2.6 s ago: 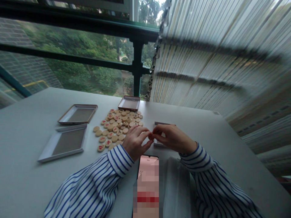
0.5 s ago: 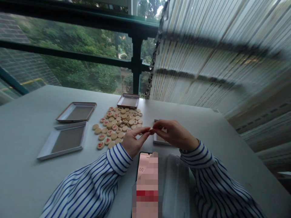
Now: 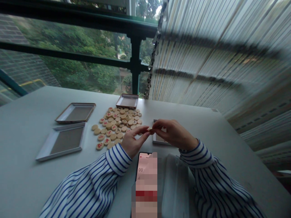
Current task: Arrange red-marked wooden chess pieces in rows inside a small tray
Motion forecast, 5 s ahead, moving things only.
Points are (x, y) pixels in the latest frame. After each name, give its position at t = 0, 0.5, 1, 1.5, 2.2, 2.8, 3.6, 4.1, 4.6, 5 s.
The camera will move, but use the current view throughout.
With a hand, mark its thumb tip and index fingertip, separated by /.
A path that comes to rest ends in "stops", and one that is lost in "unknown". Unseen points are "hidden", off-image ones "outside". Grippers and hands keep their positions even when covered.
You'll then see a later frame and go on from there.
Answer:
round wooden chess piece with red character: (151, 131) (151, 131) (151, 131) (151, 131) (153, 131) (161, 131) (162, 137) stops
left hand: (150, 134)/(149, 128) (150, 133)/(150, 129) (148, 132)/(149, 129) (149, 132)/(150, 129) (151, 134)/(151, 131) (152, 140)/(155, 138) stops
right hand: (154, 131)/(152, 131) (154, 131)/(151, 129) (153, 134)/(150, 131) (153, 135)/(151, 131) (156, 134)/(154, 132) (163, 133)/(162, 132) (163, 138)/(163, 138) (161, 139)/(162, 140) (163, 138)/(163, 140) (165, 137)/(164, 142)

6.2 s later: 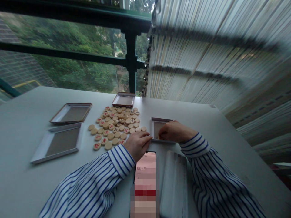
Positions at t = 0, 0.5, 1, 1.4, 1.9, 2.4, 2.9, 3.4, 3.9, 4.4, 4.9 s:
left hand: (150, 140)/(153, 138) (150, 140)/(153, 138) (150, 141)/(153, 138) (150, 140)/(153, 136) (143, 132)/(146, 128) (128, 125)/(129, 121) (119, 133)/(120, 131) (120, 143)/(122, 139) (120, 144)/(122, 139) stops
right hand: (162, 136)/(160, 139) (163, 136)/(161, 139) (163, 135)/(161, 139) (162, 131)/(160, 132) (159, 121)/(156, 121) (155, 123)/(151, 120) (146, 130)/(142, 128) (138, 143)/(132, 136) (136, 146)/(131, 140) stops

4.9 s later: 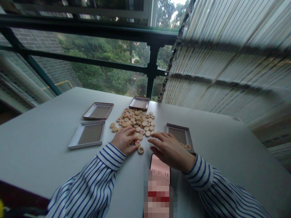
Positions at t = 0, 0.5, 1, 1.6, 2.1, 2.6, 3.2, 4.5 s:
round wooden chess piece with red character: (138, 143) (138, 141) (141, 138) (148, 136) (160, 133) (168, 131) (168, 134) (169, 135)
left hand: (136, 145)/(137, 140) (137, 143)/(138, 138) (140, 141)/(142, 136) (147, 138)/(148, 133) (159, 136)/(160, 131) (167, 134)/(169, 129) (167, 136)/(168, 132) (167, 135)/(167, 132)
right hand: (152, 148)/(147, 141) (154, 146)/(149, 139) (159, 141)/(154, 135) (167, 134)/(163, 128) (174, 130)/(170, 127) (177, 128)/(175, 129) (173, 133)/(173, 133) (173, 134)/(168, 134)

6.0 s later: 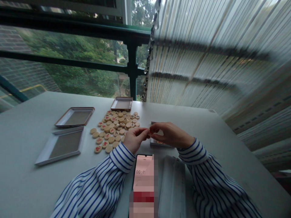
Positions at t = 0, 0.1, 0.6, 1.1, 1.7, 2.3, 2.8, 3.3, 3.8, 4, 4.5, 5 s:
round wooden chess piece with red character: (151, 133) (151, 133) (150, 132) (150, 132) (150, 132) (155, 136) (153, 138) stops
left hand: (151, 130)/(150, 131) (151, 130)/(150, 130) (151, 130)/(150, 130) (151, 131)/(150, 130) (149, 132)/(149, 130) (149, 139)/(151, 134) stops
right hand: (152, 135)/(150, 133) (151, 135)/(150, 133) (152, 134)/(150, 132) (151, 136)/(150, 132) (152, 135)/(151, 133) (156, 137)/(157, 137) (153, 139)/(156, 139) stops

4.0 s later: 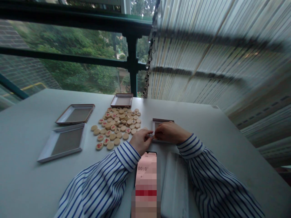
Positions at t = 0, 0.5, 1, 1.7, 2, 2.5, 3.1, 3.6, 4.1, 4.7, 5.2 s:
left hand: (151, 138)/(154, 132) (151, 138)/(154, 133) (151, 138)/(154, 132) (151, 137)/(154, 132) (150, 133)/(151, 129) (143, 124)/(142, 121) (133, 118)/(131, 116) (121, 121)/(121, 121) (125, 128)/(125, 125) (130, 132)/(130, 127) (130, 133)/(130, 129)
right hand: (157, 135)/(159, 137) (157, 136)/(157, 137) (156, 136)/(158, 138) (159, 130)/(160, 133) (161, 125)/(161, 128) (161, 124)/(162, 126) (161, 120)/(161, 122) (156, 122)/(155, 122) (140, 127)/(138, 125) (140, 131)/(138, 128) unknown

